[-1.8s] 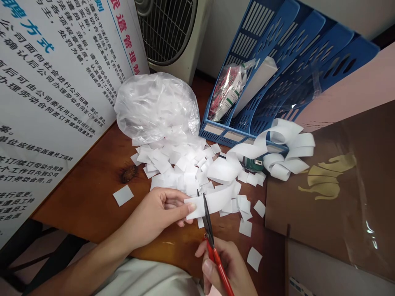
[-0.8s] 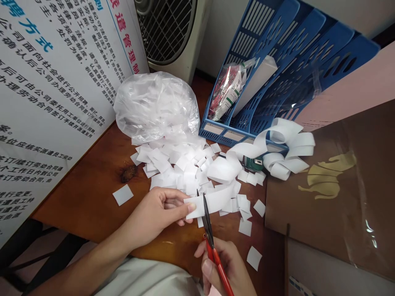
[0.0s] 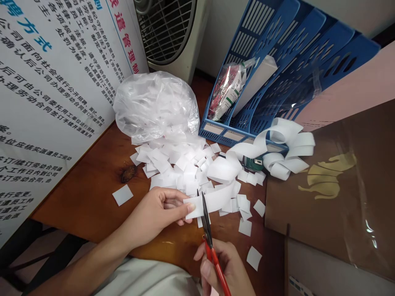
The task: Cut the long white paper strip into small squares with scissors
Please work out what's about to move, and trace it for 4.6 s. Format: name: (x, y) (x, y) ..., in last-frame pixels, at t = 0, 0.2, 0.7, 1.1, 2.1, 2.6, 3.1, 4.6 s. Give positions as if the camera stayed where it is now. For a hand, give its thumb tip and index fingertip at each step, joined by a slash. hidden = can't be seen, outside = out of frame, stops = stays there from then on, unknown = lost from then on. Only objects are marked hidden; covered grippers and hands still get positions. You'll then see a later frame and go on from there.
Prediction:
red-handled scissors: (210, 245) (209, 245) (209, 245) (217, 244) (249, 241) (255, 245) (275, 260) (253, 225)
long white paper strip: (237, 160) (237, 159) (237, 160) (246, 158) (268, 157) (273, 160) (271, 163) (246, 157)
small white paper square: (193, 207) (193, 207) (192, 208) (191, 206) hidden hidden (282, 233) (204, 224)
left hand: (198, 213)/(199, 208) (197, 214)/(199, 207) (196, 213)/(195, 210) (194, 204)/(193, 205) (248, 191)/(244, 193) (266, 203)/(263, 203) (282, 235)/(286, 240) (207, 223)/(208, 229)
right hand: (203, 259)/(199, 262) (201, 259)/(199, 263) (193, 261)/(200, 270) (202, 251)/(205, 262) (230, 243)/(223, 243) (235, 240)/(228, 227) (247, 238)/(242, 221) (222, 214)/(226, 228)

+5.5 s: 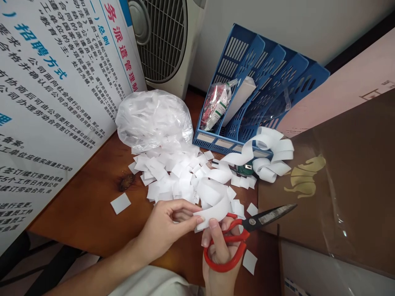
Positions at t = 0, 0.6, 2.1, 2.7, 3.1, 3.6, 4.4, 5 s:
red-handled scissors: (246, 227) (243, 227) (204, 252) (204, 252) (203, 252) (203, 254) (231, 254) (274, 272)
long white paper strip: (232, 161) (231, 161) (230, 162) (230, 162) (231, 162) (231, 162) (243, 166) (243, 166)
small white paper square: (201, 220) (199, 219) (184, 215) (185, 215) (185, 215) (185, 216) (188, 200) (249, 253)
left hand: (204, 217)/(204, 213) (205, 220)/(204, 216) (187, 212)/(186, 212) (187, 213)/(186, 213) (188, 214)/(187, 214) (187, 214)/(185, 213) (187, 204)/(188, 204) (248, 254)/(252, 257)
right hand: (213, 218)/(222, 231) (211, 217)/(220, 230) (194, 263)/(196, 274) unknown

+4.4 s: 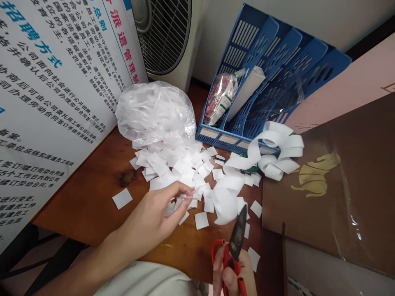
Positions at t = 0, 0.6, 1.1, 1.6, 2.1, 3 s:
red-handled scissors: (233, 252) (278, 271) (272, 268) (244, 218) (249, 221) (250, 228)
long white paper strip: (242, 162) (242, 162) (242, 162) (222, 148) (235, 161) (233, 162)
small white paper square: (190, 197) (253, 253) (223, 231) (193, 210) (198, 232) (201, 220)
left hand: (188, 201)/(190, 201) (252, 253)/(256, 257) (249, 219)/(251, 223) (195, 205)/(190, 214) (200, 229)/(196, 235) (205, 219)/(204, 220)
right hand: (219, 266)/(212, 267) (265, 282)/(240, 281) (258, 274)/(242, 277) (225, 227)/(217, 226) (217, 213)/(227, 227) (212, 217)/(223, 229)

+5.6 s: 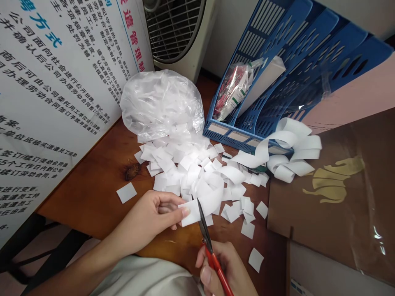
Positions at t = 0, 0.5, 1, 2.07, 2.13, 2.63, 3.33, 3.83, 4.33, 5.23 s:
red-handled scissors: hidden (208, 248) (207, 249) (299, 274) (303, 277) (296, 289) (210, 243) (211, 237) stops
long white paper strip: (243, 160) (243, 159) (244, 160) (266, 167) (266, 167) (256, 165) (278, 152) (267, 155) (250, 162) (272, 170)
small white paper square: (189, 213) (188, 213) (188, 213) (230, 230) (241, 243) (253, 223) (278, 182) (244, 194) (197, 228) (190, 231)
left hand: (192, 211)/(189, 213) (191, 212)/(189, 212) (191, 212)/(188, 211) (227, 226)/(232, 231) (239, 238)/(241, 242) (244, 229)/(244, 230) (297, 174)/(289, 178) (240, 187)/(234, 204) (197, 218)/(199, 227) (195, 226)/(189, 233)

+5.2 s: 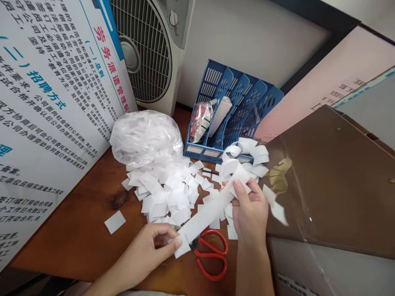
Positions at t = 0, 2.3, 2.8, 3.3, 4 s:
long white paper strip: (235, 177) (310, 161) (276, 131) (224, 167) (210, 152)
small white paper square: (180, 245) (171, 252) (174, 262) (168, 253) (172, 240)
left hand: (183, 238)/(179, 248) (176, 244)/(178, 247) (176, 256)/(180, 256) (170, 248)/(177, 244) (175, 235)/(180, 234)

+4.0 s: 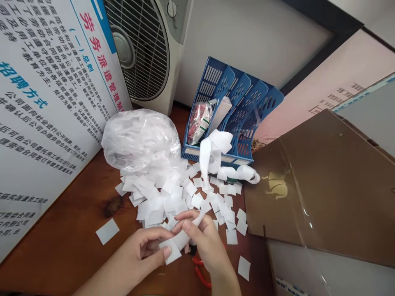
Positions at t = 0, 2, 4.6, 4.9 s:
red-handled scissors: (197, 259) (197, 259) hidden (220, 269)
long white paper strip: (210, 156) (212, 161) (213, 175) (214, 176)
small white paper square: (170, 251) (137, 252) (158, 240) (167, 244)
left hand: (174, 246)/(178, 243) (145, 244)/(150, 243) (158, 234)/(158, 221) (167, 239)/(164, 220)
right hand: (182, 221)/(175, 221) (270, 93)/(273, 99) unknown

